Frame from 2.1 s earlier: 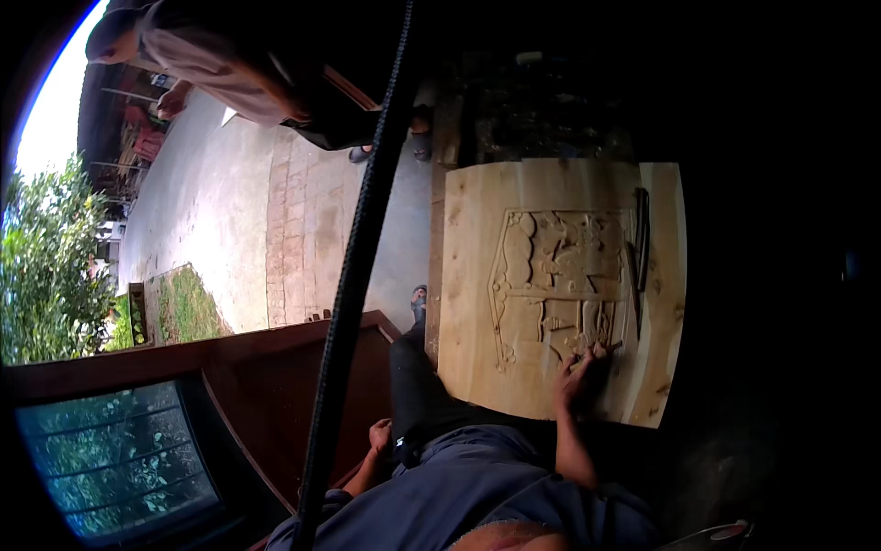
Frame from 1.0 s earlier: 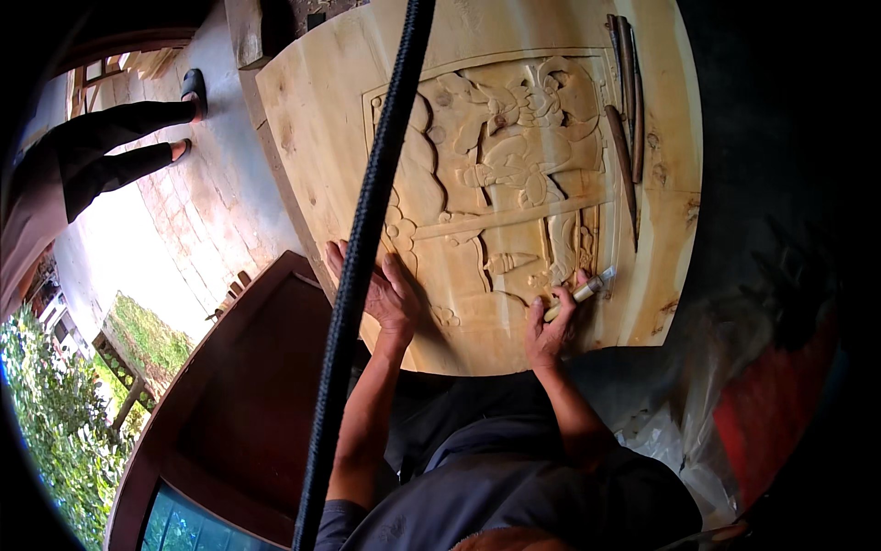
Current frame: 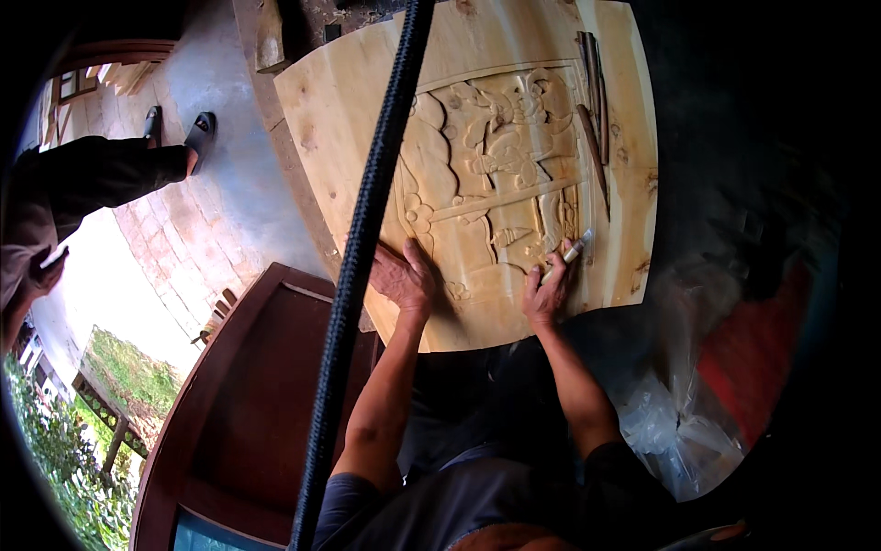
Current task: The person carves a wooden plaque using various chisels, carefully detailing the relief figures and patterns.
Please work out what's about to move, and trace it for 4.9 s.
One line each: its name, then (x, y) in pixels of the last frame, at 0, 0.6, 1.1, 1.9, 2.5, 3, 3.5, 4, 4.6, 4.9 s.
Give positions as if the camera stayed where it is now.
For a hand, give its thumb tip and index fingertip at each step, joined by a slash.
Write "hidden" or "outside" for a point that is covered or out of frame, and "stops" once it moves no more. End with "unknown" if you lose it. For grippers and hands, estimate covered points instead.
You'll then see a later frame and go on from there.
carving knife with pale yellow handle: (567, 256) (559, 250) (562, 247) (563, 238) (585, 282) (672, 281) (681, 280) (694, 276) (742, 199) (584, 102)
left hand: (410, 237)/(360, 231) (394, 230)/(350, 223) (397, 229)/(353, 223) (402, 236)/(355, 230) (527, 447)/(528, 444) (589, 387)/(580, 382) (594, 390)/(588, 387) (739, 329)/(737, 331) (760, 225)/(740, 191) (643, 99)/(559, 93)
right hand: (538, 267)/(552, 253) (530, 262)/(547, 248) (531, 262)/(548, 247) (534, 256)/(550, 243) (568, 310)/(576, 286) (682, 277)/(664, 273) (694, 264)/(684, 275) (696, 251)/(698, 266) (716, 163)/(727, 190) (599, 101)/(577, 88)

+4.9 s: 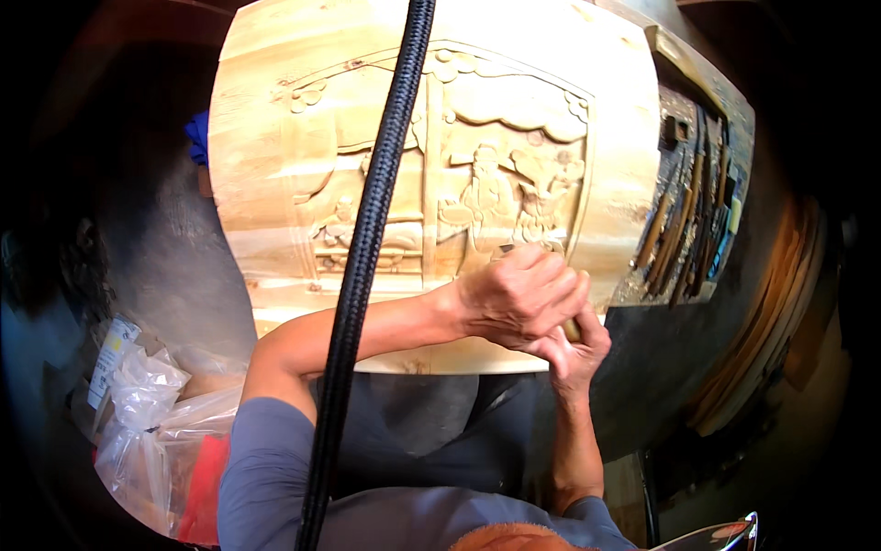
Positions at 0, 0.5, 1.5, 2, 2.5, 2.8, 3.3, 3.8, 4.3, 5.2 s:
carving knife with pale yellow handle: (551, 303) (551, 229) (543, 228) (540, 226) (542, 223) stops
left hand: (569, 371)/(579, 279) (572, 307)/(586, 218) (568, 298)/(566, 211) (572, 295)/(558, 218) (577, 294)/(557, 217) (578, 292)/(555, 220) (577, 293)/(554, 221) (576, 293)/(554, 221) (579, 286)/(554, 221) (579, 268)/(558, 222)
right hand: (541, 319)/(554, 296) (568, 246)/(571, 236) (551, 246)/(560, 236) (554, 244)/(560, 232) (553, 241)/(558, 232) (554, 239)/(556, 232) (551, 243)/(556, 235) (552, 244)/(560, 234) (549, 240)/(558, 230) (556, 236)/(556, 226)

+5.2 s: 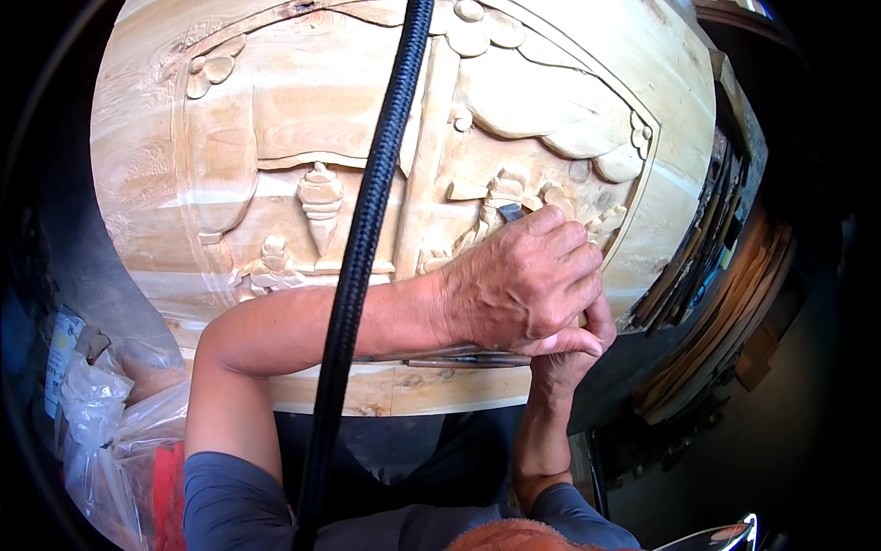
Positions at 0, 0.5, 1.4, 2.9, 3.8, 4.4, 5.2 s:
carving knife with pale yellow handle: (553, 270) (556, 268) (555, 271) (557, 266) (568, 260) stops
left hand: (593, 349)/(576, 284) (600, 350)/(574, 280) (587, 354)/(589, 275) (591, 345)/(592, 270) (595, 346)/(610, 256) stops
right hand: (565, 293)/(562, 271) (561, 281)/(568, 269) (569, 290)/(570, 277) (566, 283)/(573, 271) (572, 274)/(585, 261) (581, 271)/(590, 256) (579, 270)/(591, 261)

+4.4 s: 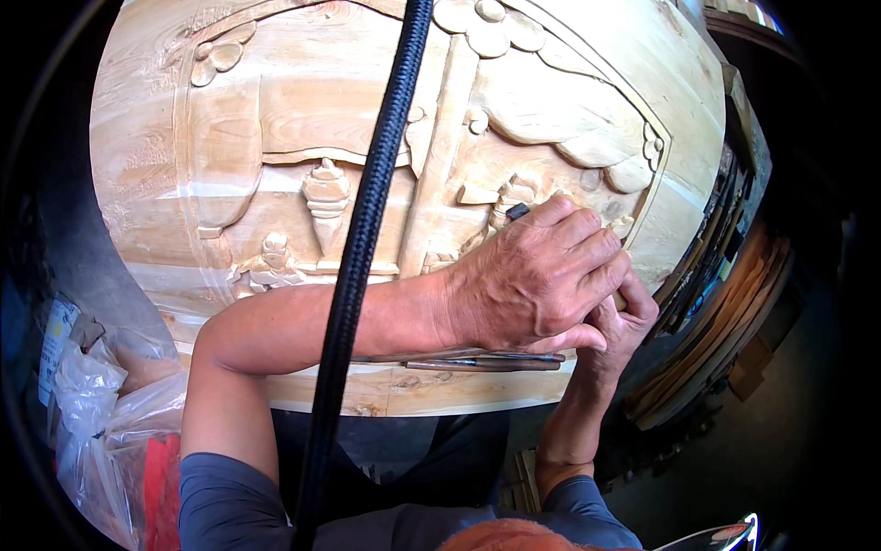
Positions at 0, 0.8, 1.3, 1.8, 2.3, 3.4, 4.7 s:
carving knife with pale yellow handle: (575, 264) (576, 266) (576, 265) (576, 267) (577, 270) (574, 266) (554, 302)
left hand: (599, 347)/(617, 258) (596, 354)/(621, 262) (595, 355)/(622, 259) (594, 365)/(625, 266) (589, 374)/(628, 273) (592, 365)/(626, 265) (509, 298)/(528, 266)
right hand: (584, 278)/(593, 264) (582, 277)/(595, 268) (580, 279)/(595, 266) (582, 283)/(597, 270) (583, 285)/(601, 272) (578, 280)/(595, 268) (576, 327)/(570, 288)

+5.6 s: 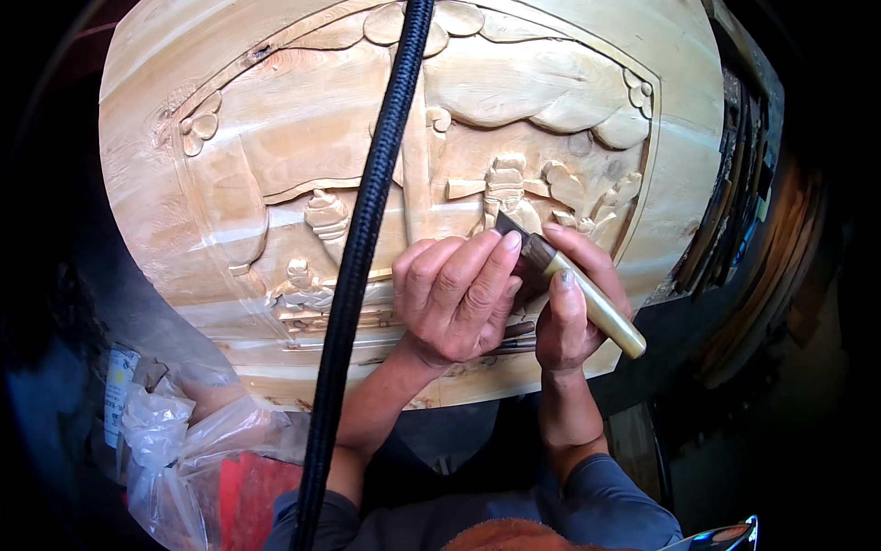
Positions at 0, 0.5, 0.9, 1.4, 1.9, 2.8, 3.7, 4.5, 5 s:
carving knife with pale yellow handle: (573, 282) (573, 271) (574, 269) (579, 267) (580, 264) (571, 268) stops
right hand: (561, 272)/(556, 228) (555, 255)/(549, 219) (555, 250)/(550, 215) (565, 254)/(556, 221) (561, 247)/(551, 215) (554, 254)/(548, 219) (558, 253)/(554, 220) (555, 255)/(552, 221) (546, 257)/(545, 221)

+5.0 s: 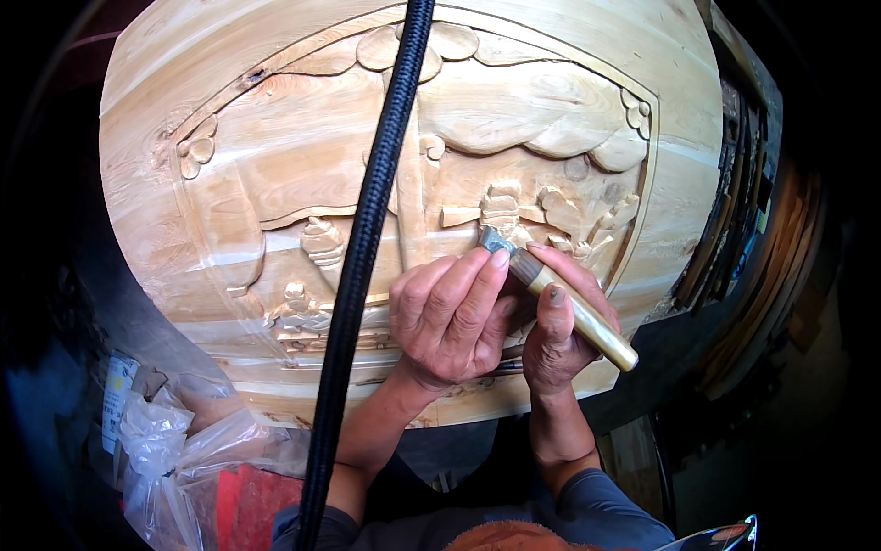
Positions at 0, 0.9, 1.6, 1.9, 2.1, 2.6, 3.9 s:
carving knife with pale yellow handle: (562, 296) (563, 297) (566, 299) (563, 300) (573, 319) (580, 344) (554, 313)
right hand: (540, 283)/(540, 246) (543, 287)/(544, 246) (550, 286)/(549, 247) (548, 290)/(549, 250) (559, 313)/(570, 269) (570, 314)/(592, 296) (648, 315)/(660, 298)

